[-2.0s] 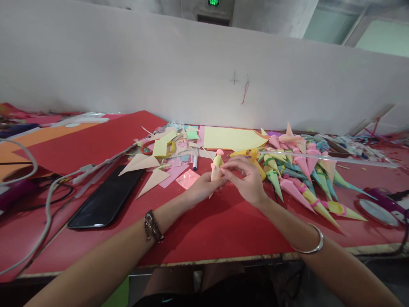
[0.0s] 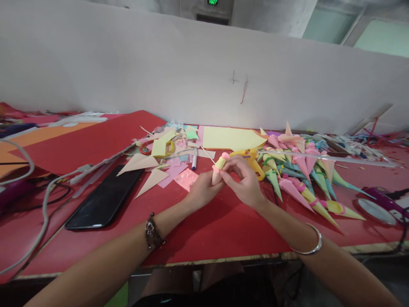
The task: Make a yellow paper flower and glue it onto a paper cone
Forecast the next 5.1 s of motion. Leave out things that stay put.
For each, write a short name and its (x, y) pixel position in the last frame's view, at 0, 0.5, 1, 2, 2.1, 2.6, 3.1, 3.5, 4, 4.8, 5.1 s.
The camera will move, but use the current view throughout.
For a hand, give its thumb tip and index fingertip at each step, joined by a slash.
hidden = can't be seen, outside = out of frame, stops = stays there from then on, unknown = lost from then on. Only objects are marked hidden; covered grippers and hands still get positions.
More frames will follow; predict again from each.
peach paper cone with yellow and pink flower: (218, 170) (211, 165) (207, 163) (211, 168) (211, 168) (214, 170) (216, 173) (216, 174) (216, 174) (217, 171) (206, 160)
left hand: (225, 179)/(215, 186) (225, 170)/(215, 181) (222, 166)/(214, 181) (226, 170)/(221, 185) (227, 172)/(221, 187) (229, 181)/(223, 193) (228, 185)/(222, 198) (229, 184)/(222, 198) (227, 184)/(222, 197) (227, 180)/(220, 190) (219, 167)/(213, 176)
right hand: (223, 172)/(225, 173) (227, 168)/(224, 165) (223, 171)/(219, 169) (228, 167)/(223, 167) (227, 168)/(224, 169) (225, 169)/(221, 167) (222, 172)/(219, 170) (222, 171)/(220, 170) (221, 172)/(218, 172) (224, 170)/(221, 171) (230, 164)/(224, 164)

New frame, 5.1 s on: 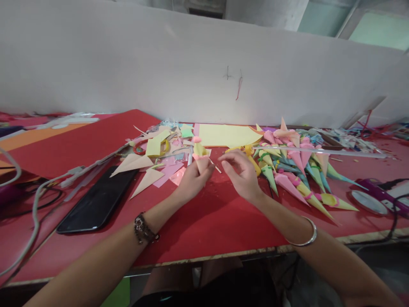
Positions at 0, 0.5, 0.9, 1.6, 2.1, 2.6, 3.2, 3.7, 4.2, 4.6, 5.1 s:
peach paper cone with yellow and pink flower: (201, 159) (180, 152) (178, 154) (188, 156) (192, 155) (195, 156) (201, 158) (200, 158) (200, 159) (196, 157) (196, 157)
small clear bag of pink decorations: (178, 177) (192, 181) (194, 183) (200, 182) (202, 183) (204, 185) stops
left hand: (214, 165)/(208, 174) (192, 155)/(188, 166) (192, 155)/(187, 166) (202, 158)/(197, 171) (204, 159)/(199, 173) (208, 161)/(200, 172) (214, 162)/(209, 175) (216, 164)/(212, 172) (216, 165)/(213, 171) (212, 162)/(213, 167) (216, 165)/(215, 168)
right hand: (224, 162)/(218, 162) (210, 182)/(203, 184) (207, 186)/(199, 184) (206, 186)/(202, 185) (204, 187)/(203, 188) (216, 165)/(216, 163) (216, 167)/(213, 168) (216, 168)/(209, 164) (218, 168)/(216, 171) (224, 161)/(217, 160) (222, 162)/(219, 159)

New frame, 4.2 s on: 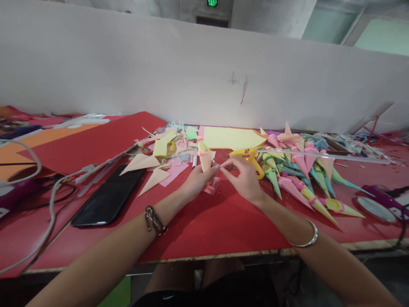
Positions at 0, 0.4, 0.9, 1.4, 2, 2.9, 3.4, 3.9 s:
peach paper cone with yellow and pink flower: (205, 159) (202, 158) (202, 158) (212, 164) (215, 168) (215, 171) stops
thin pale stick: (215, 163) (219, 167) (219, 167) (224, 171) hidden hidden hidden hidden
left hand: (221, 166)/(218, 172) (217, 163)/(218, 168) (221, 166)/(220, 169) (229, 176)/(227, 184) (231, 181)/(229, 188) (232, 185)/(230, 188) (229, 194)/(231, 196) (227, 194)/(228, 197)
right hand: (223, 169)/(221, 172) (229, 162)/(223, 161) (227, 163)/(224, 160) (229, 164)/(224, 161) (226, 165)/(220, 162) (222, 171)/(219, 165) (222, 173)/(222, 173) (222, 174)/(219, 172)

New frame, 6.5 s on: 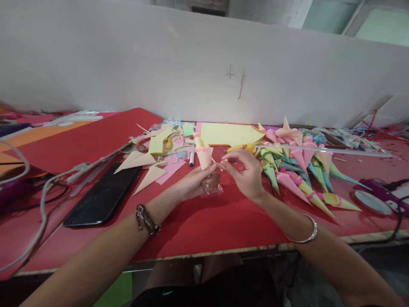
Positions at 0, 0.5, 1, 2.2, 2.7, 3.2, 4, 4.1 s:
peach paper cone with yellow and pink flower: (204, 154) (212, 155) (216, 159) (215, 163) (208, 163) (204, 159) (201, 155) (201, 155)
small clear bag of pink decorations: (212, 188) (212, 188) (212, 188) (212, 188) (212, 188) (211, 186) (209, 175) (209, 175)
left hand: (219, 163)/(222, 175) (211, 157)/(221, 178) (215, 160)/(222, 182) (226, 178)/(221, 185) (212, 172)/(207, 177) (208, 172)/(209, 176) (205, 169)/(205, 176) (205, 169)/(206, 177)
right hand: (224, 162)/(222, 161) (229, 157)/(222, 155) (225, 159)/(220, 154) (223, 162)/(221, 163) (219, 169)/(218, 163) (215, 194)/(212, 178) (210, 182)/(212, 181) (208, 182)/(210, 181)

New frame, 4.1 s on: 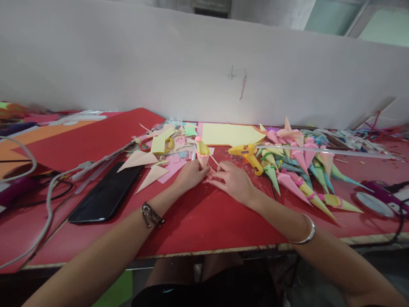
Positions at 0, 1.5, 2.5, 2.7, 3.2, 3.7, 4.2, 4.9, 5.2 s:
peach paper cone with yellow and pink flower: (203, 155) (202, 154) (210, 161) (211, 162) (214, 164) (214, 164) (215, 164) (208, 156) (206, 156)
small clear bag of pink decorations: (210, 175) (217, 179) (222, 183) (222, 183) (222, 183) (222, 183) (222, 183) (222, 183) (215, 181)
thin pale stick: (214, 159) (213, 159) (219, 165) (219, 166) hidden hidden hidden (218, 165) (217, 163)
left hand: (206, 169)/(207, 177) (218, 166)/(213, 173) (225, 171)/(219, 182) (225, 172)/(220, 181) (226, 177)/(221, 187) (225, 178)/(221, 188) (224, 178)/(219, 189) (219, 167)/(214, 180) (214, 171)/(209, 181)
right hand: (209, 181)/(211, 180) (216, 166)/(219, 167) (222, 161)/(221, 163) (223, 160)/(220, 156) (218, 166)/(215, 164) (221, 164)/(216, 164) (220, 165)/(218, 163) (223, 163)/(225, 154) (221, 180)/(230, 188)

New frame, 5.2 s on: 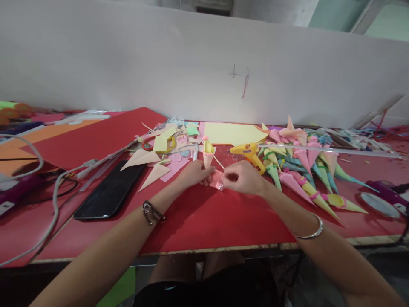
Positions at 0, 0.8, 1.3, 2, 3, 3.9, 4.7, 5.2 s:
peach paper cone with yellow and pink flower: (208, 155) (202, 154) (203, 155) (203, 155) (205, 154) (213, 160) (217, 163) (216, 163)
left hand: (216, 170)/(210, 180) (209, 169)/(207, 180) (210, 170)/(209, 180) (211, 170)/(210, 178) (218, 167)/(211, 178) (227, 167)/(220, 185) (230, 174)/(221, 191) (228, 176)/(220, 188)
right hand: (223, 179)/(232, 187) (210, 182)/(208, 182) (211, 180)/(210, 183) (222, 161)/(218, 165) (221, 162)/(215, 160) (228, 158)/(221, 153) (224, 161)/(219, 160) (223, 163)/(221, 162)

